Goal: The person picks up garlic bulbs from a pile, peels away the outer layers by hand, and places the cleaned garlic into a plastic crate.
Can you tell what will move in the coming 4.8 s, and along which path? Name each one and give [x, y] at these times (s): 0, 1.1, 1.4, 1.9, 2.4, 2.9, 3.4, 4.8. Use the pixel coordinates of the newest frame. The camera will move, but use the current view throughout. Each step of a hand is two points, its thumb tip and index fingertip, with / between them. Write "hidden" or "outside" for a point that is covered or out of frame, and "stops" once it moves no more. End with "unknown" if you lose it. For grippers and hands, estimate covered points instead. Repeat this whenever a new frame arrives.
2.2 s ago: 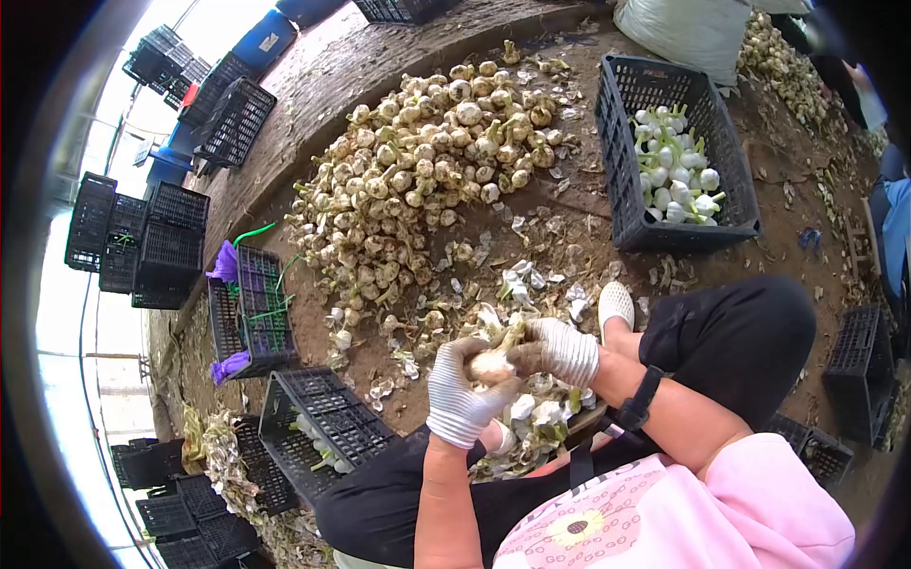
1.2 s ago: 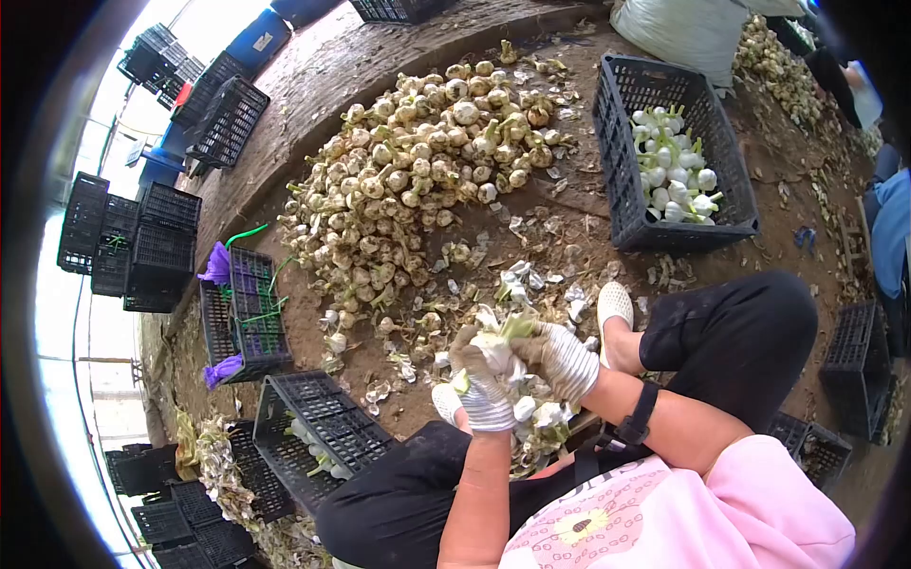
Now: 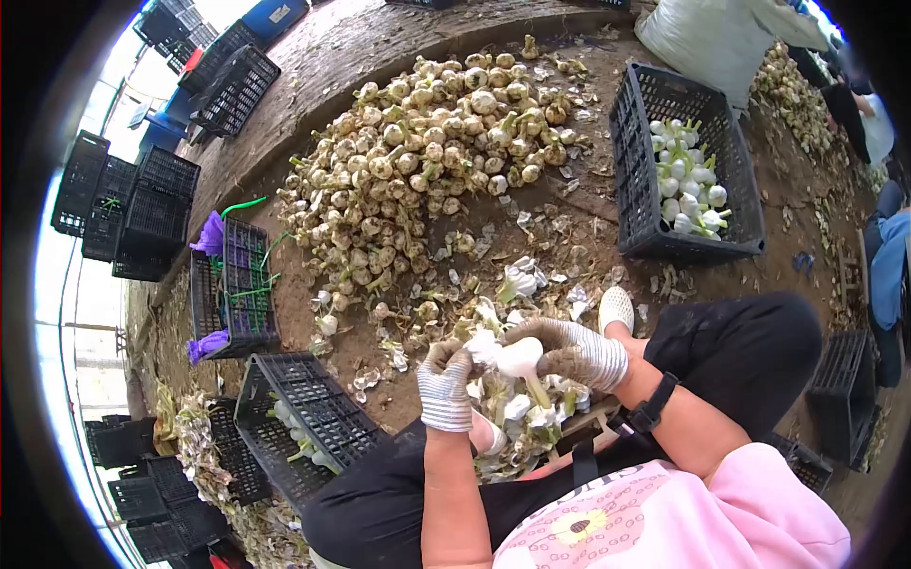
heap of garlic peels: [530, 413] [530, 413] [530, 413] [547, 344] [491, 475] [485, 468] [485, 448] [436, 466]
left hand: [465, 349]/[464, 346] [519, 360]/[509, 338] [481, 336]/[454, 324] [548, 311]/[528, 284] [490, 465]/[482, 459] [477, 462]/[485, 444] [487, 448]/[482, 414] [510, 366]/[484, 335]
right hand: [541, 369]/[508, 337] [588, 291]/[564, 291] [832, 249]/[788, 215] [814, 213]/[794, 193] [795, 228]/[783, 224] [790, 215]/[778, 239] [772, 228]/[756, 233] [500, 328]/[496, 329]

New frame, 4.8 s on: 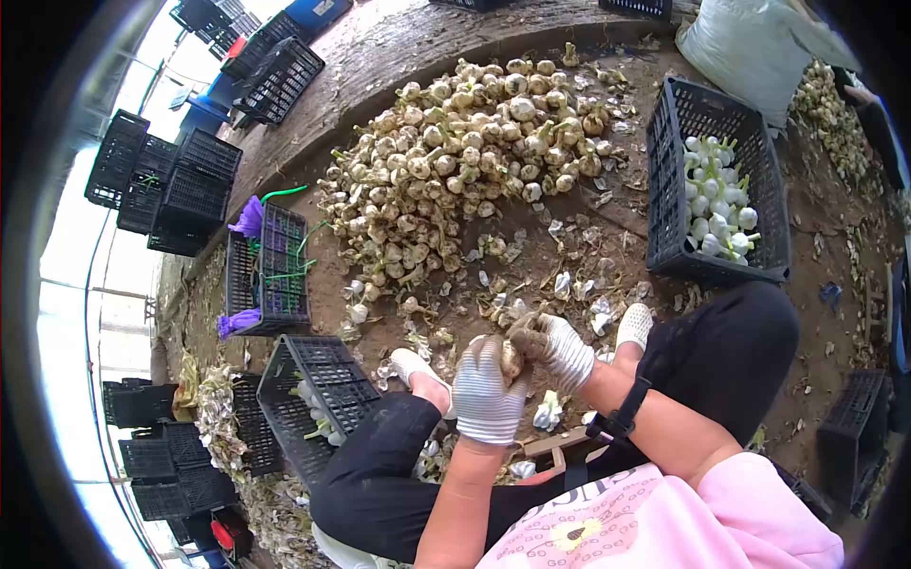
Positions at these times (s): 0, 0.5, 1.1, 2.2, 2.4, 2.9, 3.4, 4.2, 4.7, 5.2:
small garlic bulb with thin stem: [510, 358] [497, 352] [512, 346] [495, 348] [485, 354] [324, 442] [301, 428] [282, 414] [294, 407] [291, 414]
left hand: [519, 371]/[497, 339] [515, 360]/[492, 337] [525, 360]/[502, 331] [517, 356]/[486, 329] [514, 353]/[495, 332] [355, 471]/[322, 440] [332, 440]/[324, 424] [298, 414]/[291, 408] [284, 402]/[281, 399] [282, 415]/[279, 396]
right hand: [514, 333]/[511, 334] [521, 350]/[510, 346] [517, 326]/[511, 326] [517, 345]/[510, 338] [510, 354]/[507, 353] [493, 318]/[485, 324] [486, 340]/[481, 349] [521, 338]/[518, 344] [575, 323]/[575, 323] [538, 355]/[536, 359]

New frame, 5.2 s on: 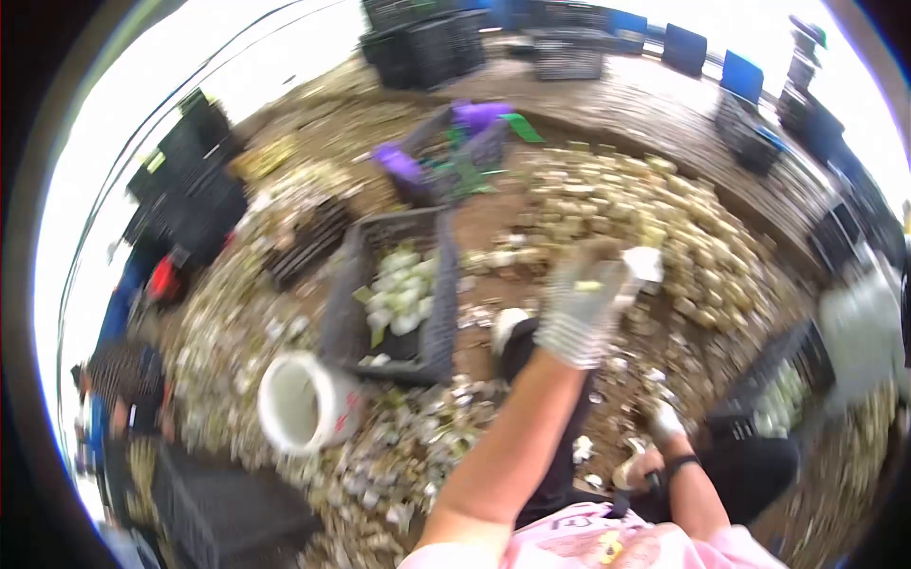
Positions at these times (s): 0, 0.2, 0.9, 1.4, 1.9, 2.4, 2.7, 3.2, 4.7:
small garlic bulb with thin stem: [626, 273] [645, 277] [658, 274] [548, 222] [593, 269] [622, 301] [751, 444] outside hidden
small pale garlic bulb: [500, 258] [500, 258] [500, 258] [501, 257] [501, 256] [621, 278] [759, 430] hidden hidden
left hand: [627, 267]/[625, 255] [642, 268]/[631, 255] [676, 279]/[660, 253] [554, 215]/[542, 215] [507, 259]/[492, 246] [615, 270]/[612, 271] [753, 469]/[769, 423] [706, 379]/[708, 373] [717, 296]/[707, 275]
right hand: [641, 400]/[635, 403] [636, 404]/[630, 403] [636, 405]/[632, 403] [636, 404]/[632, 402] [631, 395]/[627, 395] [676, 381]/[668, 374] [765, 443]/[761, 435] unknown

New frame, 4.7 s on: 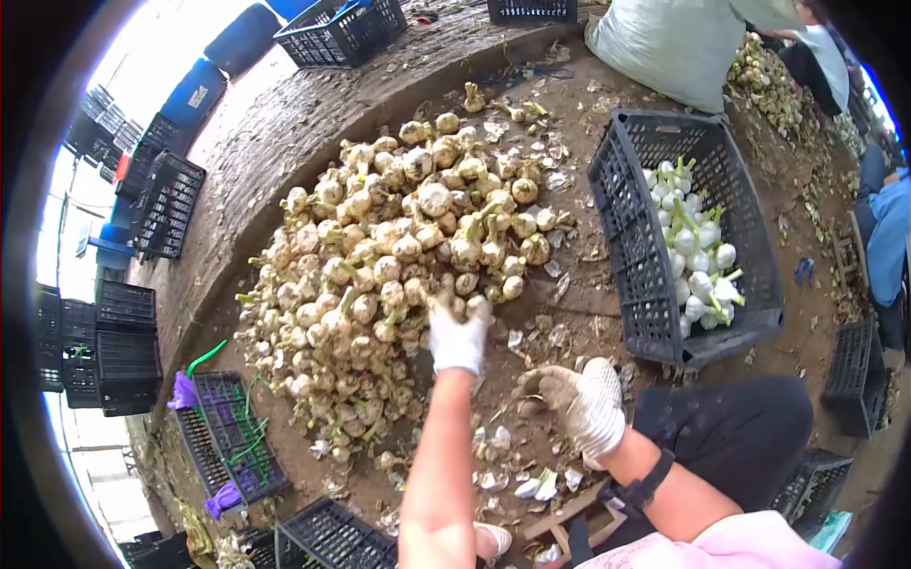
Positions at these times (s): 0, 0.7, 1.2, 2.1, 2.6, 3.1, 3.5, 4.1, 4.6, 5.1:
garlic bulb with thick green stem: [477, 306] [507, 426] [468, 557] [475, 552] outside [488, 540] outside [478, 539] [459, 565] hidden
left hand: [486, 305]/[446, 293] [520, 436]/[488, 403] [487, 566]/[440, 563] outside/[459, 530] outside/[408, 545] [473, 564]/[454, 556] [445, 540]/[445, 538] outside/[425, 564] outside/[440, 567] [318, 549]/[320, 541]
right hand: [542, 386]/[527, 382] [516, 408]/[512, 402] [467, 535]/[462, 524] [490, 536]/[482, 522] [522, 483]/[513, 472] [495, 559]/[481, 523] outside/[470, 547] [497, 549]/[483, 543] [492, 549]/[485, 554] [460, 539]/[445, 533]

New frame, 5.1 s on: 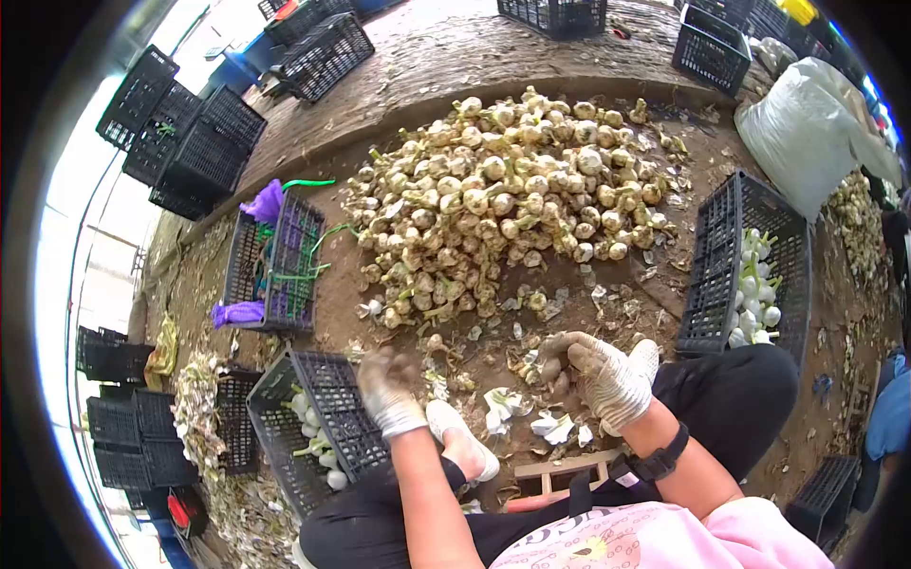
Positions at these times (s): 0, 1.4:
left hand: [374, 349]/[376, 345] [562, 420]/[544, 387]
right hand: [576, 344]/[553, 347] [566, 373]/[559, 370]

